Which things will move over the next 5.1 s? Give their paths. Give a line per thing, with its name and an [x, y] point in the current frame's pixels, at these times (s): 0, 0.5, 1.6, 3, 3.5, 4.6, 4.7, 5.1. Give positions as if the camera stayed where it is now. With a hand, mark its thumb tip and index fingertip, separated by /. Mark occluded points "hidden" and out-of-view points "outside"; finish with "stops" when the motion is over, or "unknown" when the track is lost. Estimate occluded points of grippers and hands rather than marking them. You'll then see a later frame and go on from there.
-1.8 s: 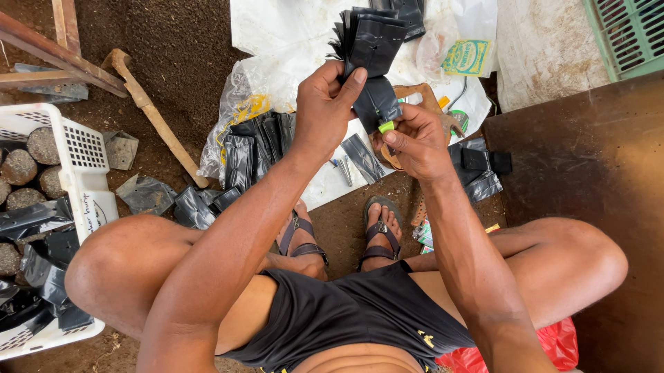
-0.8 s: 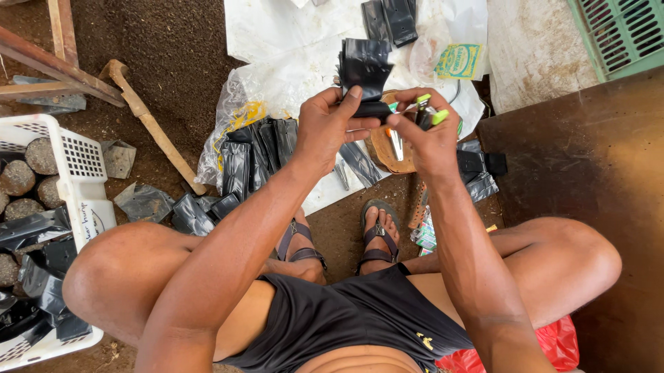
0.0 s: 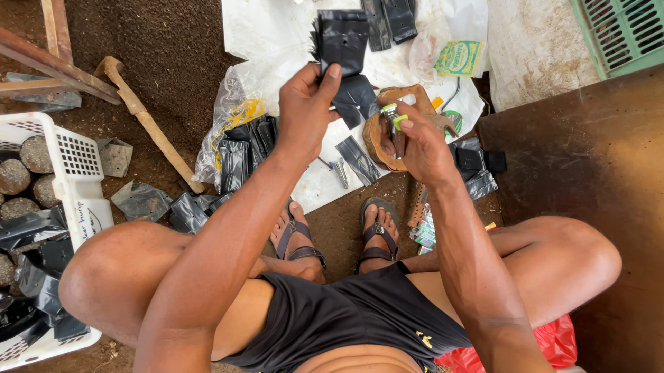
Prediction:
stack of black plastic bags: [344, 60] [352, 62] [357, 65] [363, 76] [363, 80] [355, 66] [356, 67] [361, 69]
small green and metal stapler: [394, 122] [384, 125] [381, 129] [430, 117] [424, 120] [385, 125] [386, 124] [386, 119]
left hand: [337, 68]/[340, 84] [341, 69]/[348, 82] [347, 73]/[352, 83] [363, 116]/[366, 90] [353, 88]/[356, 103] [344, 74]/[349, 84] [346, 75]/[352, 82] [350, 78]/[355, 83]
right hand: [400, 123]/[383, 107] [382, 132]/[379, 109] [380, 136]/[377, 120] [400, 113]/[402, 111] [390, 113]/[393, 117] [387, 129]/[381, 108] stops

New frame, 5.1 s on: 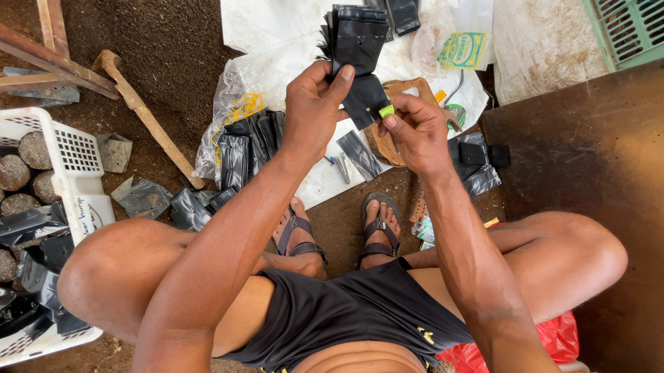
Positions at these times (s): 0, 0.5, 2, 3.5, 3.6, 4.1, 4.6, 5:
small green and metal stapler: [386, 114] [379, 125] [426, 109] [383, 117] [384, 117] [385, 115] [375, 126] [374, 124]
left hand: [349, 72]/[354, 77] [347, 70]/[354, 76] [351, 78]/[362, 88] [343, 65]/[348, 75] stops
right hand: [386, 119]/[381, 104] [380, 131]/[372, 116] [387, 114]/[398, 100] [383, 122]/[379, 100] [384, 121]/[380, 99] [385, 121]/[382, 103] [377, 131]/[369, 112] [377, 128]/[370, 113]

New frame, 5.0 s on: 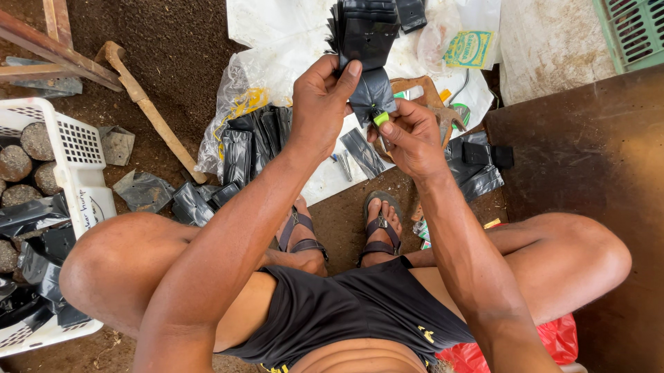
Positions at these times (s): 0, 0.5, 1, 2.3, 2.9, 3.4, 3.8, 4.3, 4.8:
stack of black plastic bags: [367, 56] [367, 63] [373, 66] [365, 51] [371, 54] [368, 54] [372, 57] [376, 57] [388, 67]
small green and metal stapler: [381, 122] [419, 115] [424, 111] [387, 122] [388, 116] [388, 124] [384, 123] [380, 120] [390, 114]
left hand: [356, 65]/[362, 72] [355, 73]/[361, 77] [359, 79]/[368, 91] [350, 56]/[350, 71] [358, 64]/[359, 76] [355, 62]/[359, 71] [359, 64]/[361, 74] [359, 67]/[362, 73] [347, 96]/[357, 88]
right hand: [384, 127]/[377, 111] [386, 111]/[393, 109] [386, 111]/[395, 103] [391, 126]/[380, 104] [391, 121]/[385, 103] [395, 125]/[378, 111] [390, 126]/[374, 114] [383, 122]/[377, 115] [435, 91]/[403, 89]

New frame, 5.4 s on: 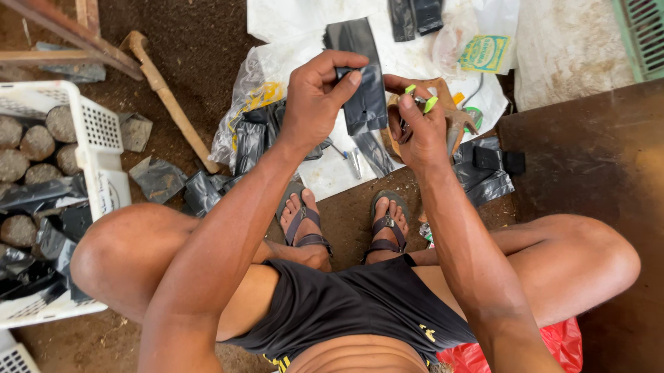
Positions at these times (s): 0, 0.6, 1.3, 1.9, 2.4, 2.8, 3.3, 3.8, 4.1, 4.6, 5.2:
stack of black plastic bags: [356, 73] [237, 167] [300, 118] [332, 109] stops
small green and metal stapler: [418, 103] [311, 153] [381, 162] [377, 163] [394, 127] [426, 124] [450, 118] [474, 112] [471, 116] stops
single flat black plastic bag: [373, 154] [373, 154] [373, 154] [367, 148] [361, 101] [378, 74] [427, 91] [439, 93] [439, 104] [437, 123] [442, 120]
left hand: [360, 76]/[364, 63] [265, 92]/[234, 73] [322, 143]/[308, 128] [337, 149]/[326, 135] [358, 101]/[357, 103] [369, 75]/[371, 69] [423, 115]/[418, 79] [415, 94]/[419, 78] [436, 125]/[430, 111] [428, 114]/[426, 119] [425, 103]/[429, 114]
right hand: [405, 98]/[390, 84] [290, 166]/[295, 158] [381, 164]/[383, 151] [375, 170]/[381, 162] [369, 135]/[378, 111] [403, 116]/[405, 119] [422, 107]/[423, 108] [444, 103]/[444, 101] [440, 108]/[443, 105] [432, 121]/[439, 123] [451, 118]/[445, 115]

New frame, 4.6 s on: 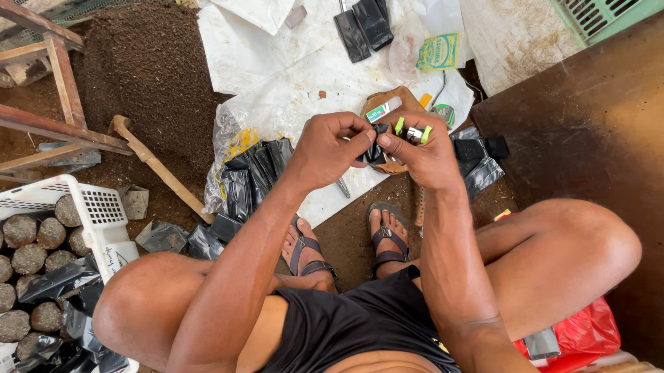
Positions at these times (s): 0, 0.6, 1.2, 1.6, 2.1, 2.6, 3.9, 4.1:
small green and metal stapler: [413, 133] [412, 130] [413, 127] [403, 133] [394, 139] [367, 144] [372, 145] [366, 148]
single flat black plastic bag: [375, 144] [375, 141] [376, 123] [369, 132] [351, 125] [334, 113] [350, 119] [352, 119]
left hand: [371, 135]/[373, 138] [365, 126]/[375, 134] [357, 126]/[348, 108] [348, 131]/[363, 118] [351, 125]/[323, 90] [334, 114]/[301, 66] [350, 123]/[314, 75] [352, 122]/[314, 73]
right hand: [378, 140]/[385, 140] [391, 134]/[387, 132] [388, 132]/[390, 125] [376, 140]/[380, 131] [367, 144]/[367, 134] [370, 152]/[360, 126] [376, 150]/[367, 130] [369, 156]/[358, 134]

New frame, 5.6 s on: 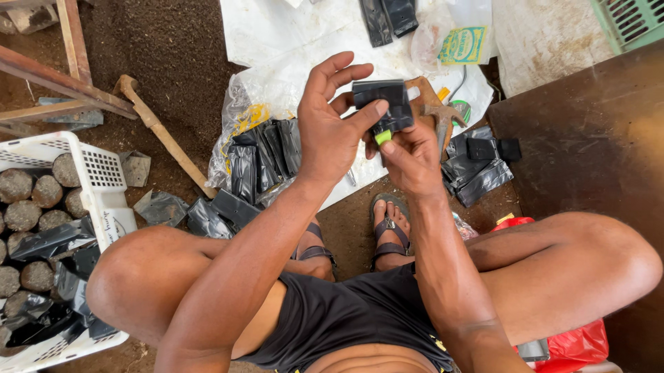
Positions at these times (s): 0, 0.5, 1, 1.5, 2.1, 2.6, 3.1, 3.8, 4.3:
small green and metal stapler: [383, 137] [438, 122] [444, 129] [436, 125] [378, 141] [392, 138] [392, 135] [396, 134] [402, 130]
single flat black plastic bag: [382, 106] [377, 124] [377, 114] [367, 100] [350, 78] [365, 83] [368, 87] stops
left hand: [381, 108]/[354, 59] [385, 117]/[373, 87] [356, 121]/[361, 94] [358, 126]/[373, 105] [339, 102]/[350, 95] [356, 115]/[361, 117] [358, 120]/[364, 124] stops
right hand: [387, 143]/[382, 125] [396, 119]/[404, 102] [411, 129]/[407, 122] [400, 123]/[408, 114] [407, 132]/[380, 122] [407, 136]/[380, 121] [404, 130]/[381, 125] [407, 129]/[388, 130] [415, 127]/[393, 123]

